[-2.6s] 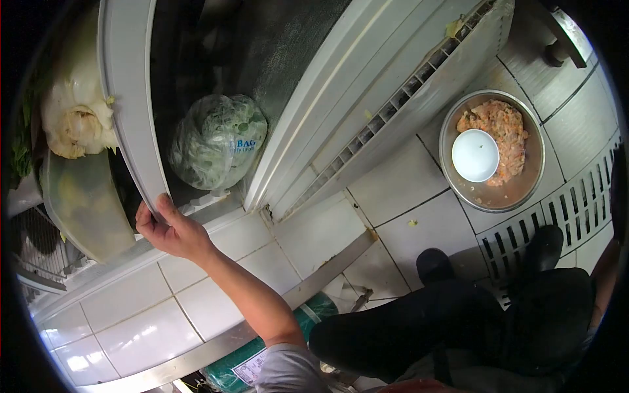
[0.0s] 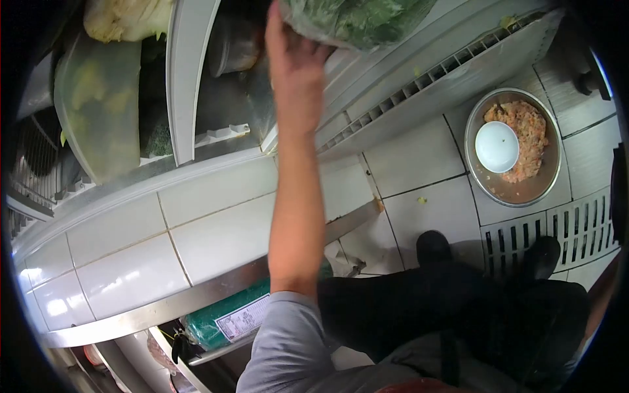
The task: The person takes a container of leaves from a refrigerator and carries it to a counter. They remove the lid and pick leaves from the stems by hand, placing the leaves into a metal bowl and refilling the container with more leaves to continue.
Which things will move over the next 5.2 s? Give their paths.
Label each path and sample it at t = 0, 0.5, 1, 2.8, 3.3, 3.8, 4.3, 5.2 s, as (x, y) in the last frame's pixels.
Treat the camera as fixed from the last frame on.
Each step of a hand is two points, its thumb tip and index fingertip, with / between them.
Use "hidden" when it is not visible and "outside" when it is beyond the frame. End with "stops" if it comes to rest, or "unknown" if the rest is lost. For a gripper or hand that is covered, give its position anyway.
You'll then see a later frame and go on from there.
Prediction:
plastic bag of leafy greens: hidden hidden (342, 24) hidden hidden (371, 19) outside (292, 81)
clear plastic tub of green leaves: hidden hidden hidden hidden hidden (232, 66) (264, 190) (242, 205)
clear round plastic lid: hidden hidden hidden hidden hidden hidden (235, 186) (227, 203)

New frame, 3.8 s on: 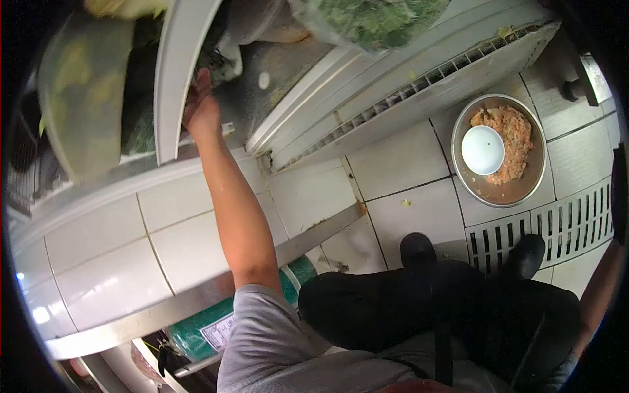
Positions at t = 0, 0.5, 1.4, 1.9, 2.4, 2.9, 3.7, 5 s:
large metal bowl of minced meat mixture: (498, 150) (498, 150) (498, 150) (498, 150) (498, 147) (483, 119) hidden hidden
small white bowl: (483, 150) (483, 150) (483, 150) (483, 150) (481, 148) (446, 149) hidden hidden
plastic bag of leafy greens: (371, 20) outside (286, 78) (230, 116) (233, 107) (233, 107) hidden hidden
clear plastic tub of green leaves: (222, 61) (259, 190) (230, 208) (247, 191) (282, 196) (231, 249) hidden hidden
clear round plastic lid: hidden (226, 185) (213, 205) (222, 189) (255, 188) (228, 244) hidden hidden
left hand: (202, 78)/(193, 83) (234, 229)/(219, 233) (225, 225)/(223, 230) (227, 227)/(224, 228) (248, 229)/(237, 230) (251, 293)/(227, 297) unknown

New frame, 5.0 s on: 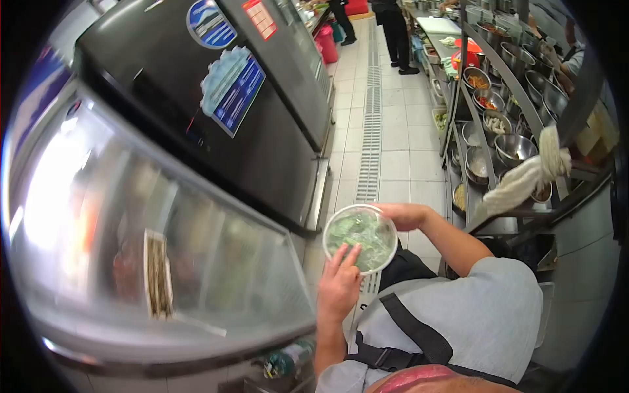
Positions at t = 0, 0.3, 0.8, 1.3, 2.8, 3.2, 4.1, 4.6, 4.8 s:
clear plastic tub of green leaves: (360, 242) (370, 136) (359, 60) (362, 29) outside outside outside outside outside
clear round plastic lid: (360, 239) (372, 134) (364, 63) (364, 31) outside outside outside outside outside
left hand: (361, 269)/(355, 269) (341, 144)/(340, 129) (345, 73)/(359, 70) (353, 37)/(364, 38) outside outside outside outside outside
right hand: (379, 208)/(354, 210) (379, 117)/(365, 124) (355, 44)/(363, 51) (358, 20)/(363, 25) outside outside outside outside outside

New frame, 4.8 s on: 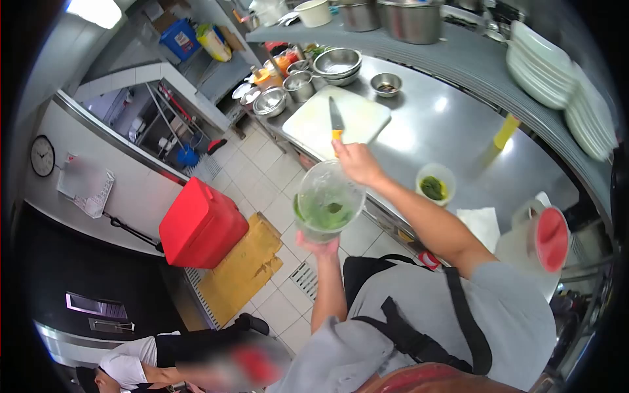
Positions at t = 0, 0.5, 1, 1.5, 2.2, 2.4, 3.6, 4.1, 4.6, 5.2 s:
clear plastic tub of green leaves: (322, 211) (335, 109) (359, 103) (358, 95) stops
clear round plastic lid: (331, 195) (340, 104) (364, 98) (381, 130) (385, 141) stops
small steel mixing bowl: (269, 101) (269, 101) (269, 101) (269, 101) (268, 100) (264, 92) (312, 97) stops
left hand: (299, 226)/(310, 199) (320, 104)/(336, 103) (349, 86)/(355, 90) (310, 97)/(313, 98) (259, 95)/(254, 92) (255, 86)/(254, 85) (308, 83)/(315, 78) (304, 91)/(307, 90) (297, 89)/(297, 87) (288, 87)/(287, 84)
right hand: (333, 142)/(340, 159) (339, 84)/(351, 91) (367, 78)/(373, 90) (380, 124)/(384, 124) (352, 87)/(354, 85) (354, 88)/(356, 86) (321, 75)/(323, 78) (310, 83)/(316, 83) (307, 83)/(315, 84) (312, 77)/(320, 78)

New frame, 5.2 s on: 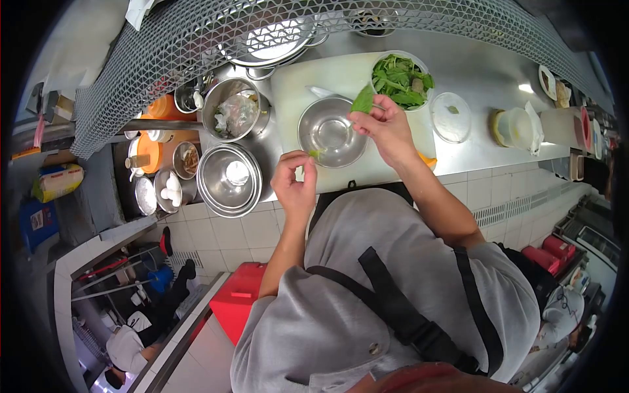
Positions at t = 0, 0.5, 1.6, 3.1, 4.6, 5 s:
clear plastic tub of green leaves: (401, 82) (401, 82) (428, 66) (419, 98) (433, 100) (433, 100)
green leaf sprig: (363, 101) (333, 134) (333, 134) (333, 134) (333, 134) hidden
left hand: (310, 157)/(305, 156) (334, 110)/(328, 107) (403, 69)/(390, 61) (417, 100)/(418, 74) (423, 92)/(414, 87) (396, 108)/(391, 102)
right hand: (352, 115)/(357, 103) (432, 100)/(431, 101) (459, 69)/(450, 71) (448, 105)/(449, 105) (431, 78)/(420, 69) (431, 88)/(426, 83)

